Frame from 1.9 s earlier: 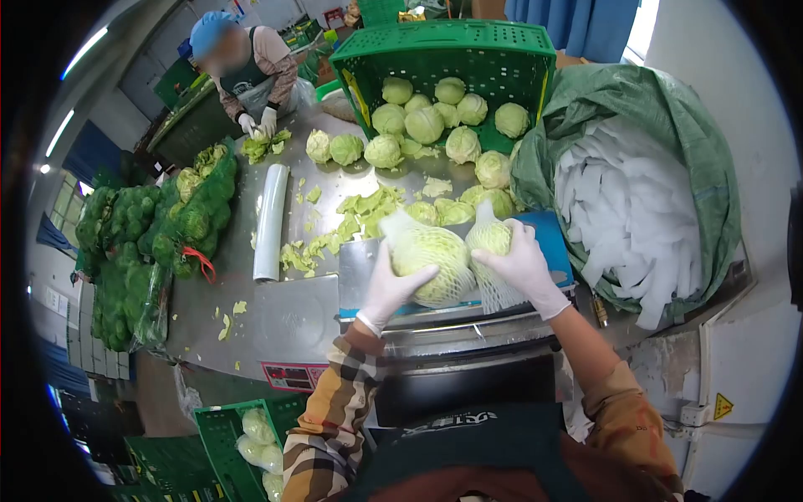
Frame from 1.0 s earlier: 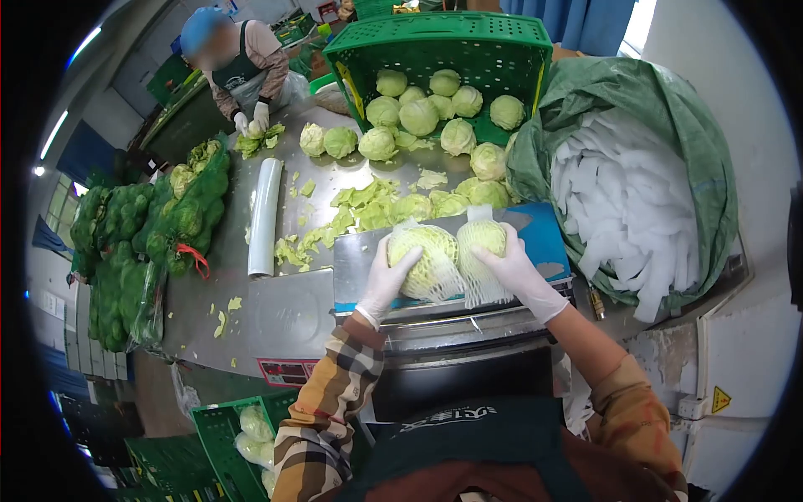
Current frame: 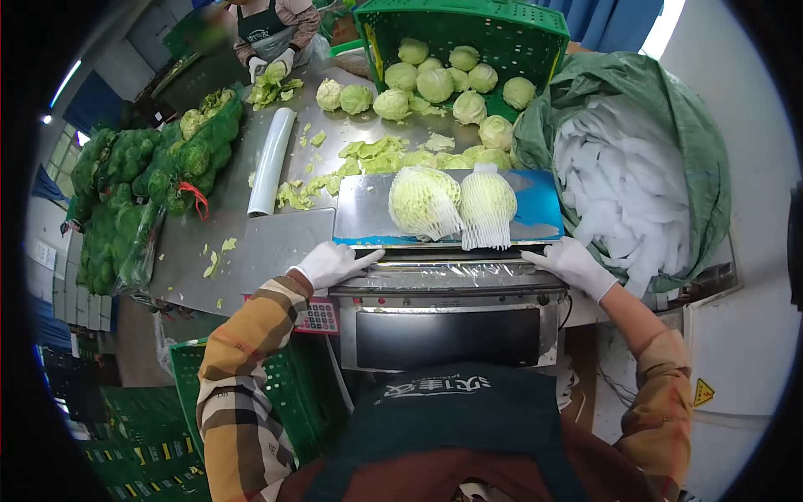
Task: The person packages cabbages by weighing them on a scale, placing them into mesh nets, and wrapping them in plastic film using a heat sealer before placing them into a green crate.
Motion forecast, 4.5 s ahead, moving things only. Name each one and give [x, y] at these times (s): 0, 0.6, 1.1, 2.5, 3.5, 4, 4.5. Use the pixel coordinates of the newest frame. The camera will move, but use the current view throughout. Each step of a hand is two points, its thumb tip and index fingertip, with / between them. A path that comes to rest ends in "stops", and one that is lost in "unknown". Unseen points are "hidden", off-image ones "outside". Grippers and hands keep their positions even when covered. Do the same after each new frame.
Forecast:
larger cabbage in foam net: [424, 201] [424, 201] [424, 201] [427, 313] [431, 325] [430, 336] [393, 370]
smaller cabbage in foam net: [488, 203] [488, 203] [488, 203] [498, 307] [493, 316] [490, 332] [454, 365]
clear plastic film sheet: [449, 269] [450, 313] [454, 177] [461, 308] [463, 319] [458, 335] [424, 367]
left hand: [356, 266]/[382, 250] [306, 313]/[321, 303] [386, 147]/[384, 122] [394, 276]/[416, 308] [391, 344]/[388, 333] [357, 314]/[361, 322] [335, 333]/[335, 340]
right hand: [549, 263]/[529, 253] [602, 308]/[592, 307] [545, 138]/[538, 124] [517, 293]/[505, 319] [526, 333]/[527, 327] [552, 315]/[547, 315] [516, 326]/[517, 327]

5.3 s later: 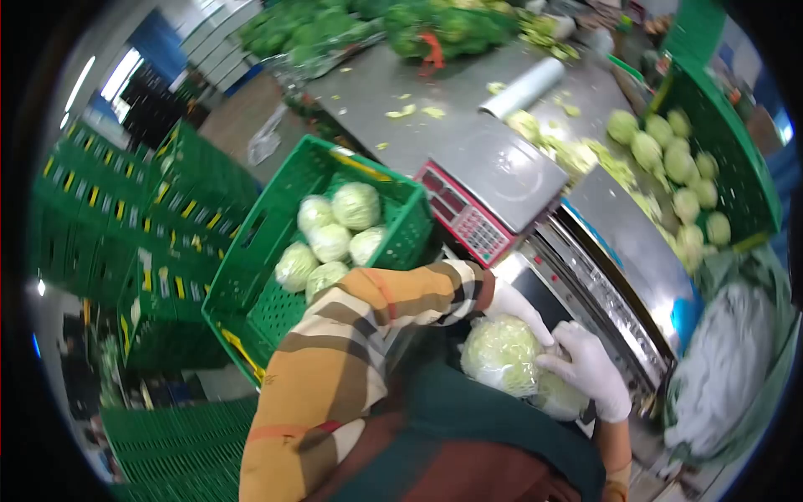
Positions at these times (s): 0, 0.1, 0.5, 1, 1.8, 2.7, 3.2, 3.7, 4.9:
larger cabbage in foam net: [502, 355] [500, 350] [319, 304] [274, 321] [284, 303] stops
smaller cabbage in foam net: [560, 390] [557, 376] [330, 224] [258, 295] [269, 278] stops
pale green cabbage: [577, 158] [577, 158] [577, 158] [577, 158] [577, 158] [571, 124] [505, 150] stops
clear plastic film sheet: [524, 368] [519, 359] [319, 267] [262, 304] [276, 295] stops
left hand: [545, 341]/[545, 348] [531, 320]/[535, 333] [287, 294]/[311, 281] [277, 316]/[252, 302] [549, 162]/[551, 155] [574, 111]/[568, 119] [518, 162]/[495, 125] [551, 188]/[543, 170] [548, 216]/[569, 230]
right hand: [540, 363]/[555, 352] [548, 347]/[552, 335] [596, 283]/[580, 285] [542, 273]/[529, 276] [608, 317]/[604, 309] [676, 334]/[672, 330] [707, 348]/[700, 344] [734, 340]/[728, 337] [580, 277]/[564, 274]

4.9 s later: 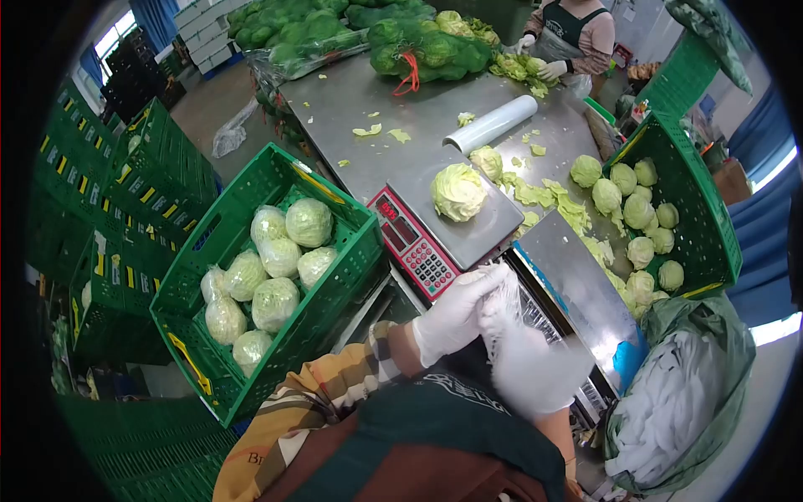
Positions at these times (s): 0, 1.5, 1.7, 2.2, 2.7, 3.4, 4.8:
pale green cabbage: [459, 192] [484, 259] [486, 276] [577, 280] [609, 313] [606, 313] [604, 329]
white foam net sleeve: [504, 314] [516, 236] [525, 262] [589, 273] [605, 314] [604, 315] [602, 328]
clear plastic film sheet: hidden hidden hidden hidden [558, 355] [564, 352] [601, 332]
left hand: [495, 269]/[514, 285] [468, 214]/[497, 229] [494, 260]/[512, 261] [563, 246]/[578, 261] [597, 287]/[593, 310] [523, 287]/[551, 297] [604, 331]/[608, 296]
right hand: [520, 329]/[505, 324] [559, 209]/[536, 217] [577, 240]/[556, 239] [621, 317]/[617, 299] [635, 326]/[622, 331] [610, 408]/[607, 387] [627, 337]/[617, 326]

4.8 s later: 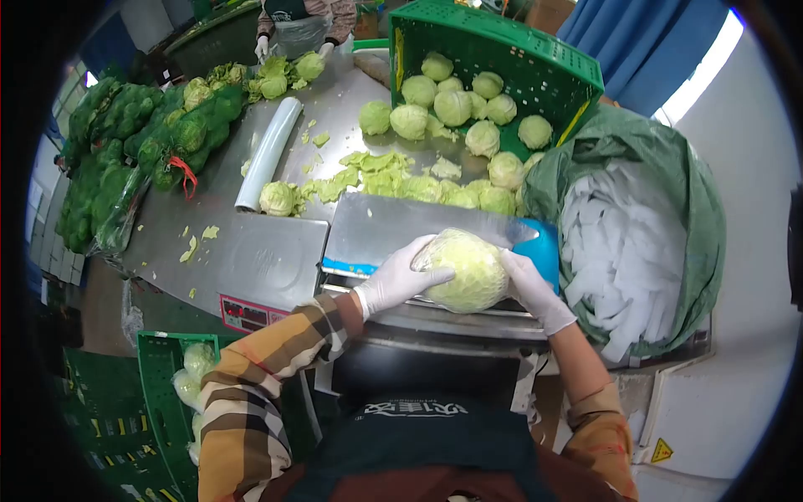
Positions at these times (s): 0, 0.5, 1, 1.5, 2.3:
pale green cabbage: [463, 270] [419, 391] [428, 375] [370, 394] [366, 450]
white foam net sleeve: [460, 270] [416, 393] [426, 375] [370, 394] [367, 452]
clear plastic film sheet: [463, 274] [439, 383] [433, 375] [380, 391] [368, 448]
left hand: [450, 284]/[438, 237] [398, 364]/[410, 390] [352, 372]/[354, 376] [284, 354]/[288, 358] [379, 374]/[391, 382]
right hand: [497, 256]/[483, 249] [467, 370]/[434, 393] [511, 389]/[507, 388] [472, 377]/[473, 382] [326, 440]/[336, 433]

